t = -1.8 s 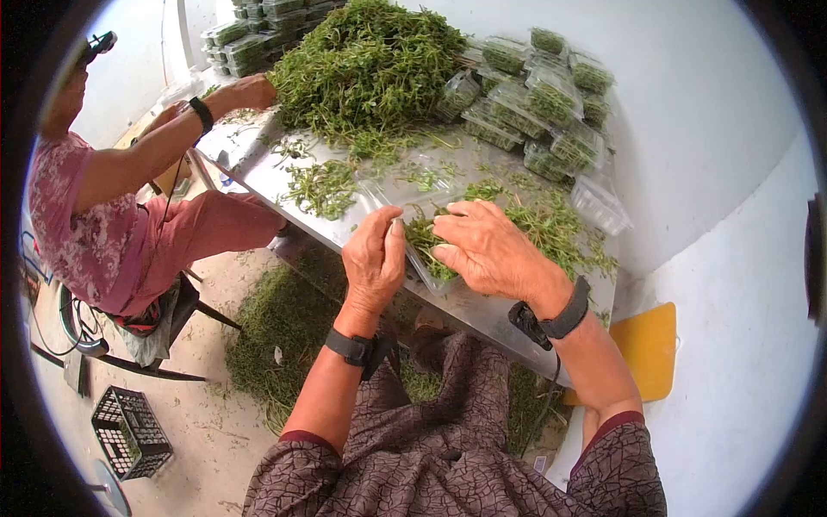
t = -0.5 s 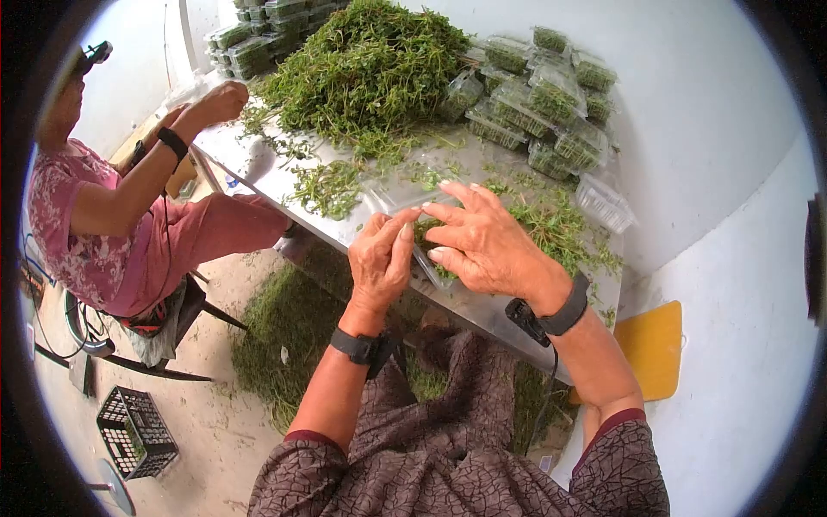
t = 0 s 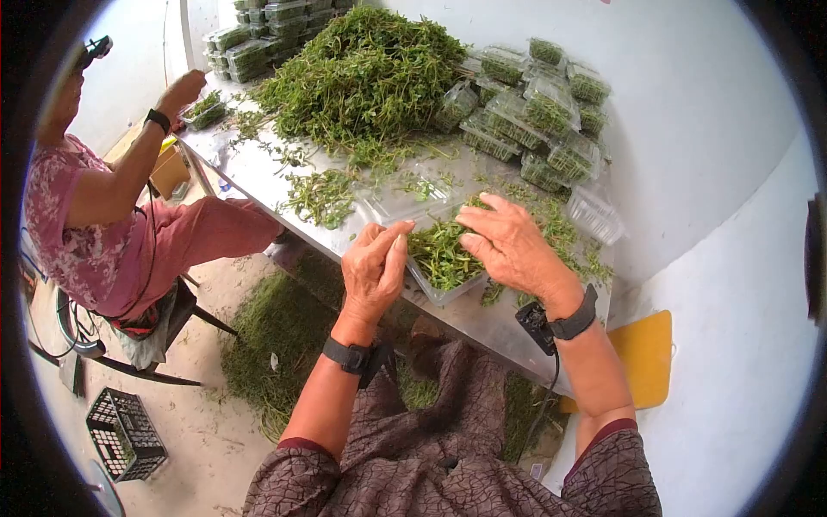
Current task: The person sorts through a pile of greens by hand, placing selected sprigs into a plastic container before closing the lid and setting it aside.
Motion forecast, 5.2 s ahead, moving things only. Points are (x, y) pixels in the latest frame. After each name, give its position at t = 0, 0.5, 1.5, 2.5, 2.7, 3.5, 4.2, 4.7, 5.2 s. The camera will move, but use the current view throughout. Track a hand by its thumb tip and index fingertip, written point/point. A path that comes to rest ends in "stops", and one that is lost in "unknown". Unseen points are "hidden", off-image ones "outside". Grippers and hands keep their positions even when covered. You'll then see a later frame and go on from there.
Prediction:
open clear plastic container of greens: (446, 256) (447, 253) (449, 255) (441, 257) (439, 256) (477, 264) (460, 262) (464, 257) (449, 255)
left hand: (399, 236)/(407, 222) (397, 237)/(406, 223) (397, 237)/(405, 220) (399, 239)/(404, 218) (399, 240)/(405, 218) (481, 288)/(480, 242) (503, 291)/(519, 236) (501, 279)/(498, 229) (487, 278)/(478, 248)
right hand: (465, 241)/(463, 221) (481, 231)/(478, 211) (494, 226)/(491, 208) (444, 246)/(444, 223) (434, 255)/(437, 232) (536, 322)/(541, 296) (518, 351)/(524, 335) stops

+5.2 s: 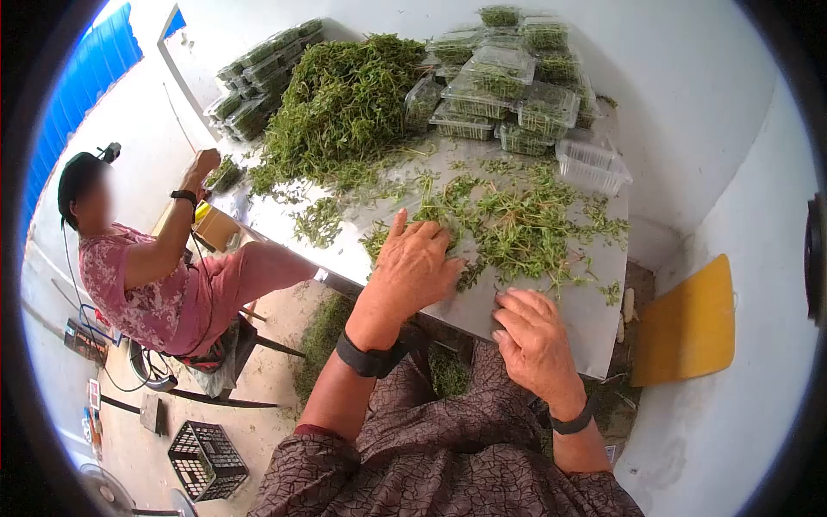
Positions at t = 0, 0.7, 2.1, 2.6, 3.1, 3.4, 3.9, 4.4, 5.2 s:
open clear plastic container of greens: (413, 248) (396, 250) stops
thin green sprig: hidden hidden (451, 175) (429, 222) (414, 349) (429, 351) (442, 384) (444, 352) (395, 217)
left hand: (456, 263)/(443, 235) (420, 294)/(409, 242) (429, 285)/(425, 247) (374, 281)/(356, 254) (376, 352)/(408, 365) (398, 353)/(422, 363) (416, 383)/(405, 384) (409, 346)/(441, 343) (381, 232)/(394, 205)
right hand: (501, 335)/(501, 314) (504, 322)/(500, 294) (452, 164)/(456, 163) (441, 210)/(442, 208) (448, 352)/(442, 343) (463, 359)/(456, 349) (468, 400)/(462, 393) (458, 364)/(452, 369) (462, 356)/(454, 364)

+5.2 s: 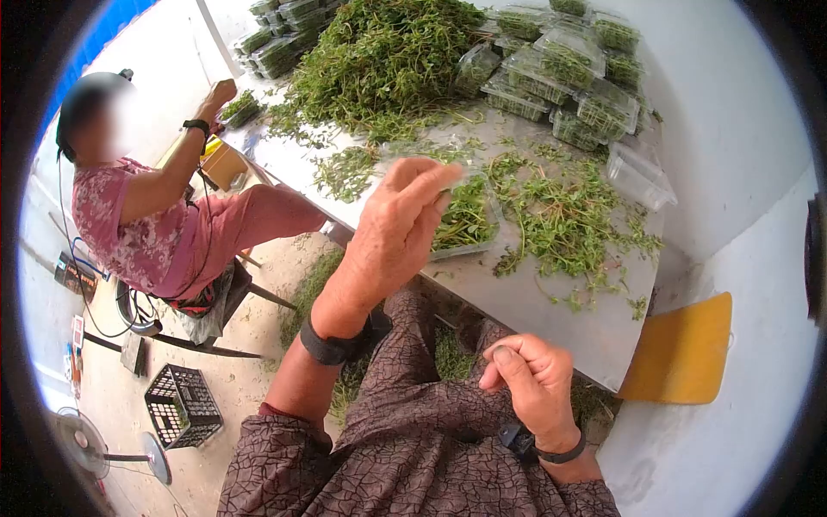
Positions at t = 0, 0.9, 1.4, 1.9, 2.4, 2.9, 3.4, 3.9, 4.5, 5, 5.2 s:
leafy sprig with long brownish stem: hidden hidden hidden (596, 166) (618, 143) (617, 149) (456, 281) (458, 301) (464, 363) (462, 378) (517, 356)
left hand: (434, 198)/(456, 170) (416, 333)/(421, 315) (434, 345)/(423, 344) (441, 342)/(429, 342) (443, 343)/(430, 344) (445, 321)/(475, 322) (443, 287)/(480, 248) (476, 317)/(481, 330) (448, 376)/(452, 368) (458, 384)/(459, 375) (466, 400)/(471, 395)
right hand: (498, 351)/(486, 358) (606, 268)/(611, 255) (552, 219)/(576, 221) (605, 181)/(606, 178) (618, 157)/(611, 159) (624, 149)/(614, 146) (476, 312)/(470, 299) (490, 341)/(486, 303) (484, 377)/(462, 346) (476, 387)/(482, 386) (511, 369)/(512, 366)

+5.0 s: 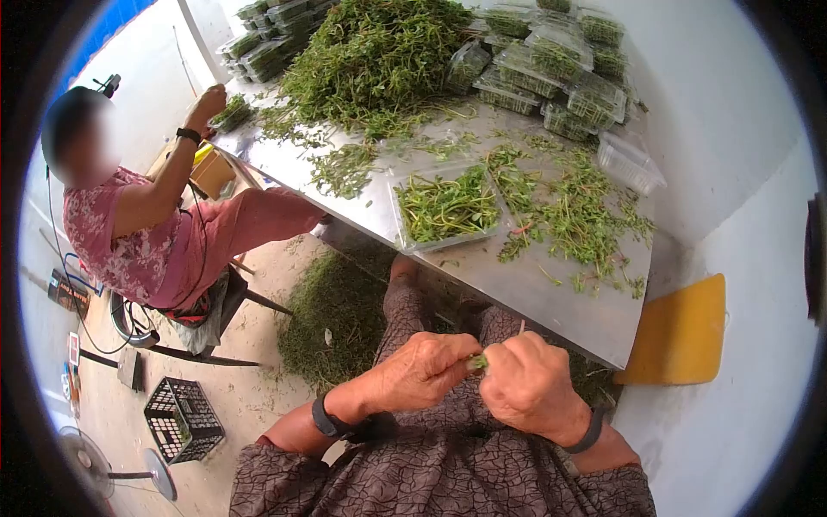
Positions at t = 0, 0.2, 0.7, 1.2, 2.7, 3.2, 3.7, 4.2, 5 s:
leafy sprig with long brownish stem: (478, 362) (532, 334) (523, 328) (528, 293) hidden hidden hidden hidden hidden
left hand: (474, 368)/(474, 360) (488, 381)/(491, 376) (494, 325)/(512, 327) (498, 285)/(491, 281) (487, 242)/(493, 196) (501, 238)/(488, 206) (455, 240)/(448, 199) (475, 252)/(473, 210) (485, 247)/(484, 206)
right hand: (492, 370)/(499, 368) (527, 348)/(528, 345) (526, 327)/(517, 318) (540, 307)/(537, 294) (536, 322)/(539, 311) (533, 323)/(535, 314) (531, 324)/(533, 317) stops

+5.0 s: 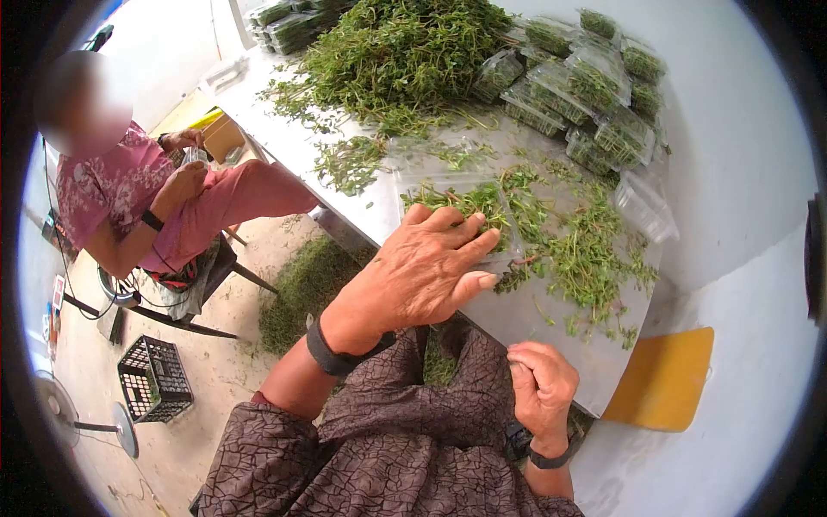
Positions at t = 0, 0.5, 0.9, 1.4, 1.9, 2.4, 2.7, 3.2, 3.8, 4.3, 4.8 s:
small green sprig: hidden hidden hidden hidden hidden (585, 239) (593, 225) (481, 199) hidden hidden hidden
left hand: (484, 279)/(491, 233) (429, 267)/(441, 213) (443, 270)/(455, 226) (447, 286)/(462, 249) (419, 334)/(415, 333) (426, 339)/(412, 337) (426, 330)/(413, 329) (430, 327)/(415, 326) (428, 320)/(414, 321) stops
right hand: (512, 361)/(515, 355) (515, 361)/(516, 354) (515, 358)/(515, 353) (544, 366)/(548, 351) (591, 259)/(601, 257) (587, 249)/(588, 252) (600, 216)/(595, 221) (490, 188)/(493, 184) (610, 244)/(607, 229) (615, 307)/(616, 294) (630, 284)/(628, 276)

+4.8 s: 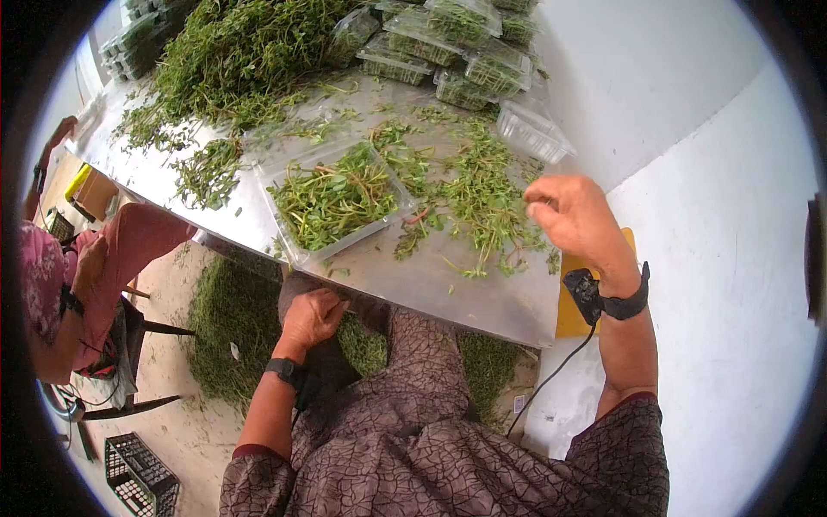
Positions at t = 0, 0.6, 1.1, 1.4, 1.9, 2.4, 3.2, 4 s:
short leafy sprig: hidden (489, 213) (353, 149) hidden hidden hidden hidden hidden
left hand: (344, 306)/(330, 311) (345, 307)/(335, 311) (346, 305)/(331, 311) (345, 304)/(336, 307) (346, 305)/(337, 305) (344, 305)/(336, 304) (227, 284)/(240, 273) (358, 211)/(361, 183)
right hand: (541, 211)/(535, 204) (512, 217)/(502, 209) (388, 135)/(368, 122) (346, 160)/(327, 142) (338, 234)/(307, 202) (313, 240)/(300, 209) (451, 319)/(451, 286) (459, 312)/(456, 294)

